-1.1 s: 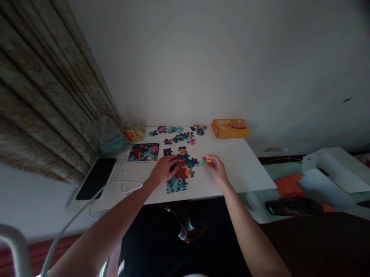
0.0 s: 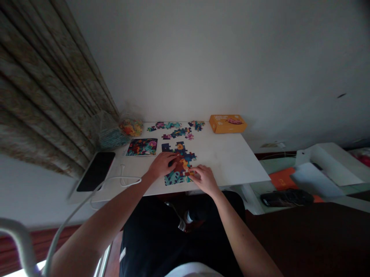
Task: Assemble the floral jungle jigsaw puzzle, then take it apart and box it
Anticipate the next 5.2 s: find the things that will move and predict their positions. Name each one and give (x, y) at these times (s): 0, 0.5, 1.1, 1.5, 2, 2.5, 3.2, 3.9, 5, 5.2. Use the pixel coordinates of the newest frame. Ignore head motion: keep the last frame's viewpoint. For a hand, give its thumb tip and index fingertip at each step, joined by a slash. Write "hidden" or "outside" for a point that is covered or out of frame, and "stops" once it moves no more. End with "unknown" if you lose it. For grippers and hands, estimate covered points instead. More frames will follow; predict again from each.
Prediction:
left hand: (176, 163)/(179, 158) (176, 163)/(179, 158) (176, 163)/(179, 158) (176, 163)/(179, 158) (189, 171)/(187, 159) (189, 173)/(187, 161) (188, 173)/(187, 162) (177, 137)/(175, 131) (170, 130)/(165, 126) (171, 133)/(170, 128)
right hand: (189, 176)/(189, 171) (189, 181)/(191, 173) (185, 181)/(182, 174) (186, 180)/(181, 174) (201, 167)/(198, 165) (196, 167)/(195, 167) (195, 133)/(201, 128) (196, 134)/(197, 131) (191, 130)/(194, 129) (191, 130)/(194, 129)

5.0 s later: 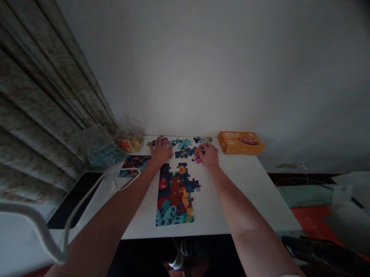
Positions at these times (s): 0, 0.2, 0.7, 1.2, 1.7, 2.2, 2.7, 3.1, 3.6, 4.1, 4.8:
teal and purple puzzle piece: hidden hidden hidden (168, 151) (179, 174) (186, 172) (198, 193) (198, 210) (198, 213) stops
left hand: (173, 147)/(168, 141) (174, 150)/(173, 144) (164, 140)/(161, 138) (172, 151)/(172, 151) (180, 175)/(179, 175) (181, 176)/(183, 176) (186, 183)/(187, 177) (185, 183)/(189, 178) (187, 212)/(192, 203) (185, 224)/(195, 215) (185, 223)/(193, 217)
right hand: (197, 148)/(200, 146) (197, 148)/(200, 147) (196, 148)/(200, 145) (196, 148)/(201, 146) (198, 148)/(202, 146) (192, 166)/(192, 162) (199, 193)/(200, 188) (198, 208)/(197, 204) (197, 210)/(197, 209) (198, 210)/(198, 209) (206, 203)/(204, 200)

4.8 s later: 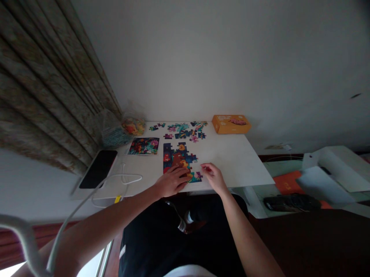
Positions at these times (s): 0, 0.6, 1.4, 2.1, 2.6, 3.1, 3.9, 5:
pink flower puzzle piece: (172, 129) (172, 129) (172, 129) (172, 129) (184, 140) (195, 144) (196, 140) (199, 138)
left hand: (185, 183)/(192, 179) (186, 183)/(191, 179) (174, 143)/(177, 137) (172, 130)/(172, 126) (184, 141)/(184, 136) (195, 148)/(196, 143) (182, 135)/(183, 131) (174, 129)/(175, 126)
right hand: (201, 168)/(200, 167) (198, 148)/(200, 142) (196, 148)/(196, 143) (196, 147)/(198, 142) (198, 147)/(198, 141) (198, 149)/(195, 144) (198, 143)/(196, 140) (200, 138)/(202, 135)

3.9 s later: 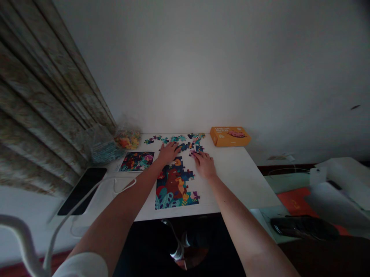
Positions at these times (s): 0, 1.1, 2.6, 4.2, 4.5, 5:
magenta petal puzzle piece: hidden (193, 149) hidden hidden hidden (205, 162)
navy puzzle piece with orange detail: hidden hidden hidden hidden (194, 152) (196, 160)
left hand: (179, 149)/(180, 145) (170, 142)/(172, 139) (189, 155)/(196, 153) (174, 166)/(176, 162) stops
right hand: (195, 158)/(193, 153) (198, 152)/(199, 149) (203, 152)/(205, 151) unknown

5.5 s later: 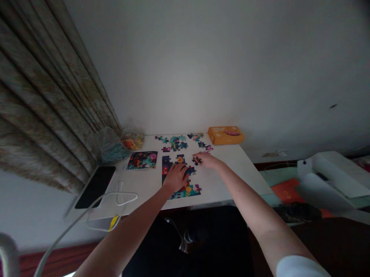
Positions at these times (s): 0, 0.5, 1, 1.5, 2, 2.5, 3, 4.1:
navy puzzle piece with orange detail: (197, 160) (198, 159) (190, 160) (191, 161) (191, 161) (196, 156) (198, 154) (205, 151)
left hand: (187, 175)/(189, 169) (187, 175)/(189, 169) (187, 175)/(189, 170) (187, 175)/(191, 169) (187, 175)/(191, 169) (187, 174)/(190, 169) (177, 145)/(175, 140) (157, 143)/(155, 142)
right hand: (199, 164)/(192, 157) (196, 162)/(195, 161) (190, 162)/(186, 158) (190, 163)/(187, 159) (190, 163)/(188, 160) (192, 154)/(193, 156) (193, 150)/(195, 155) (203, 150)/(203, 150)

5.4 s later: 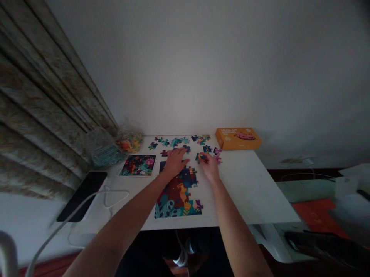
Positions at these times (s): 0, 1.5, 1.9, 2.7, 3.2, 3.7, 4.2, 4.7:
blue puzzle piece: hidden (185, 146) (192, 155) (197, 155) (193, 160) (190, 163) stops
left hand: (186, 159)/(188, 150) (186, 150)/(188, 144) (192, 159)/(186, 155) (164, 156)/(165, 154) (182, 171)/(186, 170) (185, 173)/(188, 167) (187, 175)/(190, 169) (192, 177)/(190, 168)
right hand: (199, 158)/(198, 154) (199, 155)/(199, 155) (194, 158)/(195, 154) (197, 158)/(202, 154) (194, 159)/(196, 157) (193, 162)/(190, 160) (207, 154)/(205, 153) (208, 156)/(207, 154)

